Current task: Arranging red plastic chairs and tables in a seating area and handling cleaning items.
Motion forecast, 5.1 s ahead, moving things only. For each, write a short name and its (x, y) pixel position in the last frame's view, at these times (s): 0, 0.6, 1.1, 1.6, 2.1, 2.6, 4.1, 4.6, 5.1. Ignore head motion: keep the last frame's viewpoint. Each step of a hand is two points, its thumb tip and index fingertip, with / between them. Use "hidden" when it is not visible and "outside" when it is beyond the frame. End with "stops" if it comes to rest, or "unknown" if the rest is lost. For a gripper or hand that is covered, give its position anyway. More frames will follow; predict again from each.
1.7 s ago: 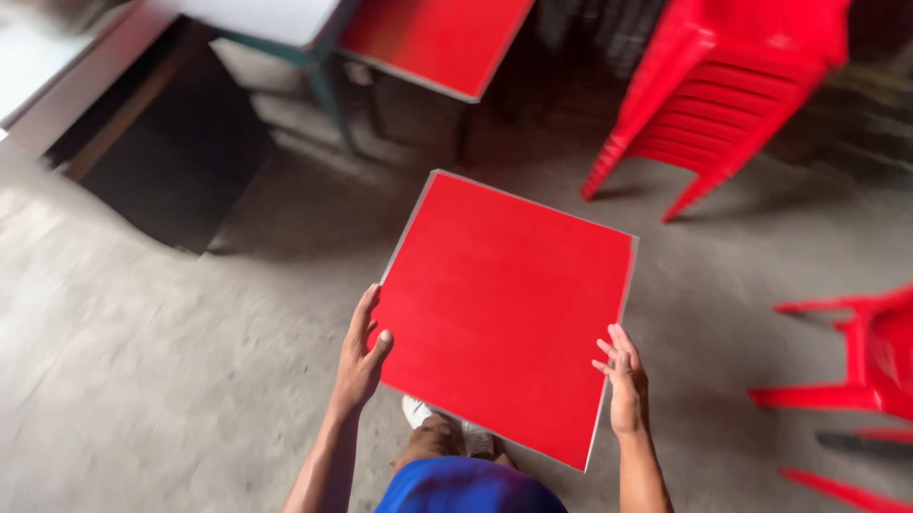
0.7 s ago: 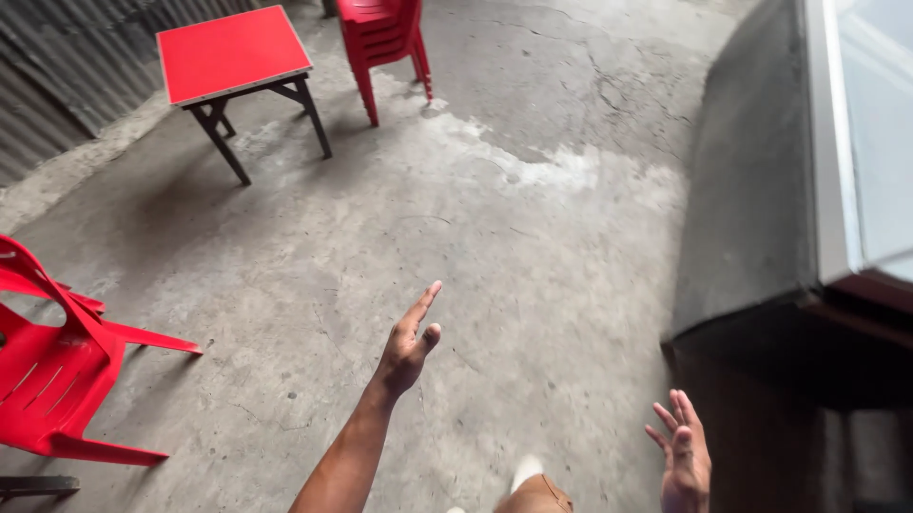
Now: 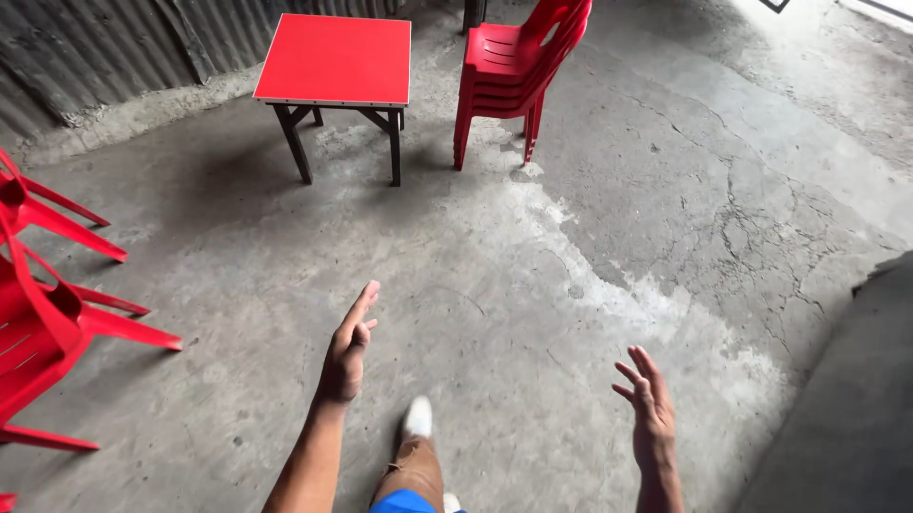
red plastic chair: (522, 48) (522, 48) (522, 48) (522, 48) (522, 48) (550, 70) (560, 8) outside outside
left hand: (363, 322)/(372, 281) (453, 82)/(456, 78) (476, 8)/(466, 15) (473, 2)/(453, 5) (479, 45)/(464, 46) (490, 44)/(476, 41) outside outside outside
right hand: (643, 380)/(638, 350) (653, 190)/(655, 190) (627, 71)/(625, 73) (596, 7)/(600, 6) outside (533, 44)/(536, 45) outside outside outside

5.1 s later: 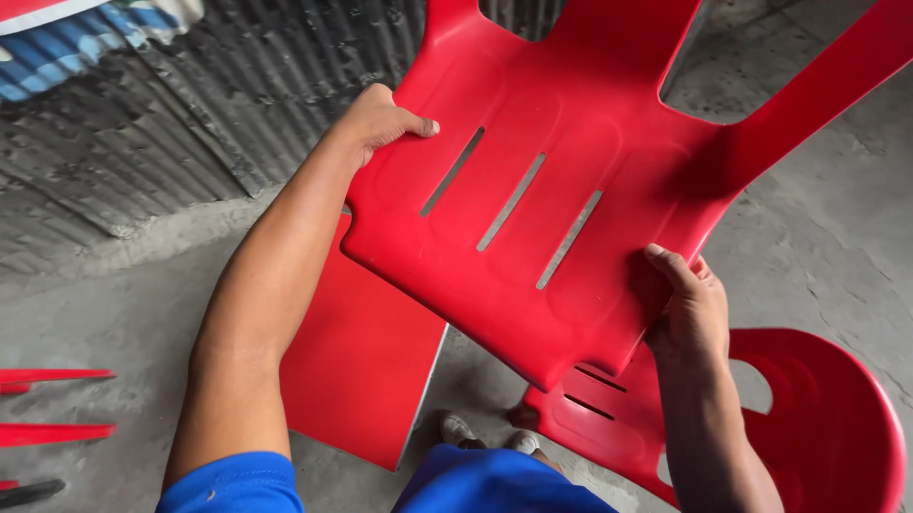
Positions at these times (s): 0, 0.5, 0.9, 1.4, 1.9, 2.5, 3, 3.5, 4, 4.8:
red plastic chair: (585, 128) (474, 88) (468, 20) (456, 92) (433, 159) (466, 178) (463, 209) (458, 217) (429, 186) (429, 186)
left hand: (436, 131)/(428, 122) (355, 101)/(346, 98) (376, 43)/(367, 44) (401, 128)/(391, 130) (393, 190)/(386, 191) (393, 181)/(384, 169) (384, 193)/(389, 185) (374, 199)/(381, 195) (382, 161)/(357, 155) (255, 218)/(211, 217)
right hand: (662, 251)/(656, 248) (581, 161)/(574, 161) (553, 66)/(549, 63) (506, 114)/(509, 116) (472, 167)/(477, 170) (447, 233)/(453, 246) (423, 264)/(423, 270) (415, 273)/(412, 282) (410, 205)/(416, 207) (351, 142)/(347, 138)

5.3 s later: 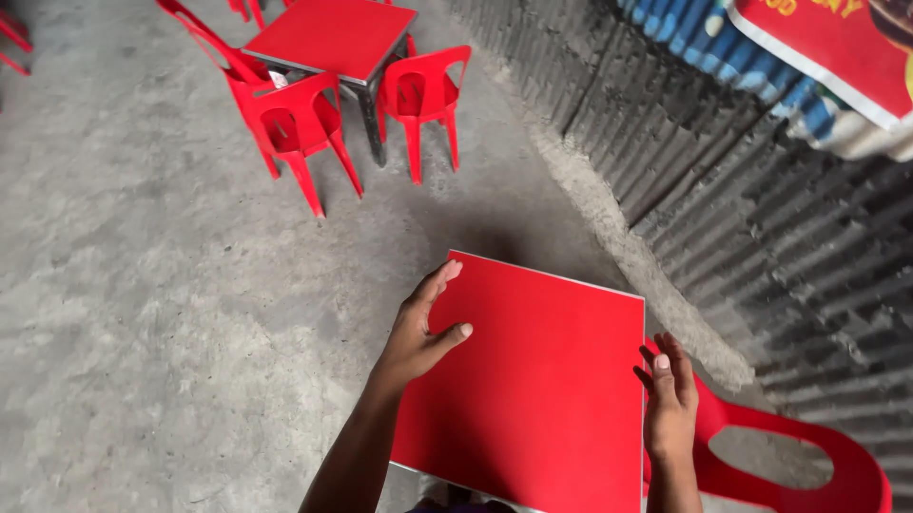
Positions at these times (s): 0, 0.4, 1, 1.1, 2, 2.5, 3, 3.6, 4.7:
red plastic chair: outside outside outside outside outside outside outside outside (267, 215)
left hand: (471, 327)/(454, 265) (429, 309)/(428, 241) (452, 378)/(514, 324) (477, 442)/(550, 389) outside outside outside outside (103, 215)/(133, 200)
right hand: (665, 356)/(667, 335) (630, 365)/(639, 344) outside outside outside outside outside outside (126, 373)/(187, 370)

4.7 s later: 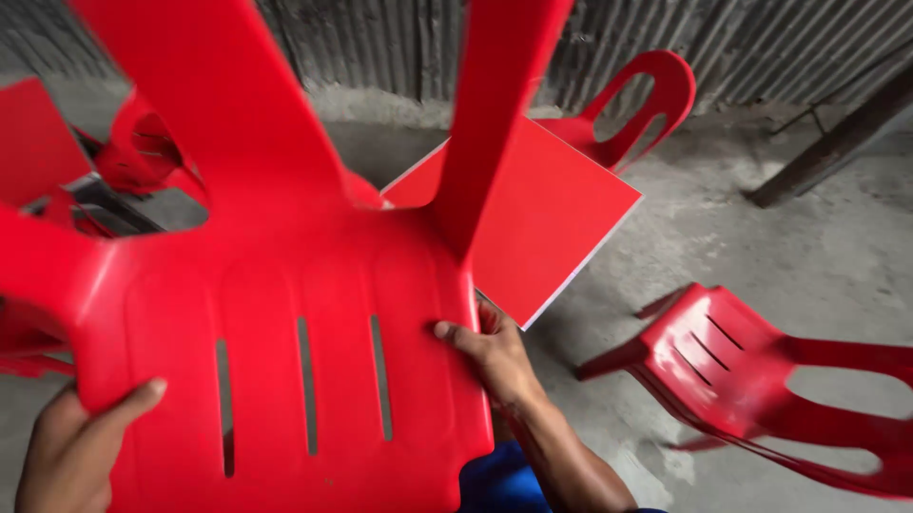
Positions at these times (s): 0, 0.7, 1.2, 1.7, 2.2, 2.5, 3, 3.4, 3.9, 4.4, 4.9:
red plastic chair: (285, 235) (232, 113) (241, 56) (295, 55) (344, 110) (358, 132) (373, 185) (374, 118) stops
left hand: (160, 379)/(155, 353) (158, 216)/(146, 204) (169, 130)/(160, 124) (242, 101)/(238, 97) (339, 161)/(333, 162) (376, 182)/(369, 186) (401, 207)/(402, 211) (391, 169)/(393, 173) (378, 27)/(417, 37) (471, 128)/(536, 121) (609, 216)/(680, 210)
right hand: (442, 322)/(446, 306) (355, 167)/(368, 172) (339, 102)/(349, 112) (355, 80)/(367, 95) (418, 119)/(421, 117) (426, 126)/(431, 119) (446, 173)/(445, 161) (417, 101)/(430, 95) (456, 93)/(480, 97) (495, 340)/(547, 353) (583, 491)/(629, 499)

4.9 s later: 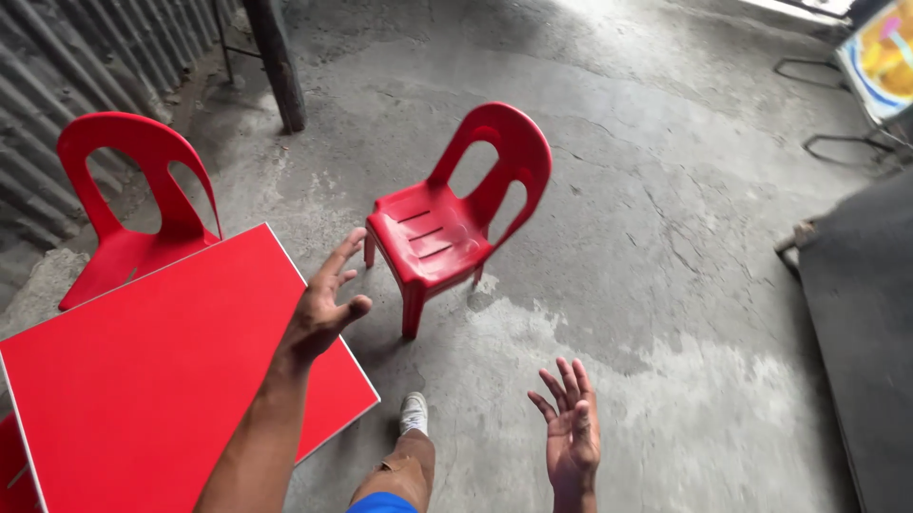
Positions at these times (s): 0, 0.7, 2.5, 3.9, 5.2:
red plastic chair: (454, 221) (454, 221) (467, 66) outside outside
left hand: (362, 307)/(359, 229) (431, 170)/(410, 145) (387, 95)/(370, 100) outside outside
right hand: (586, 404)/(578, 361) (531, 249)/(525, 246) (531, 153)/(523, 151) outside outside

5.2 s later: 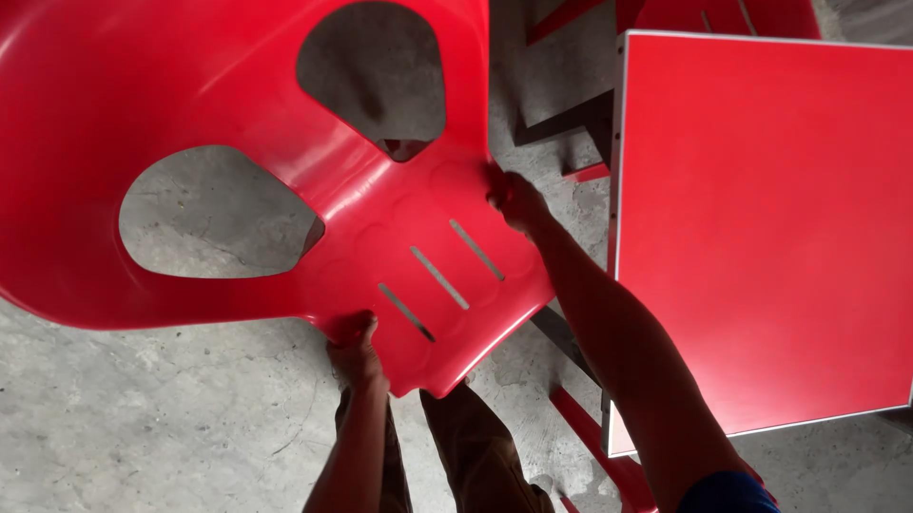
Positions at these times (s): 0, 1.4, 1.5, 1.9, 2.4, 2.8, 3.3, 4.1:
red plastic chair: (349, 207) (385, 294) (381, 297) (412, 297) (499, 304) (487, 299) stops
red plastic chair: (621, 470) (621, 470) (621, 470) (621, 470) (621, 470) (621, 470) (621, 470) outside
left hand: (375, 318)/(362, 313) (117, 339)/(181, 291) (194, 291)/(190, 228) (253, 268)/(236, 199) (387, 354)/(340, 301) outside outside outside
right hand: (489, 195)/(499, 181) (438, 396)/(442, 374) (427, 423)/(422, 403) (352, 492)/(366, 432) (555, 478)/(569, 453) outside outside outside

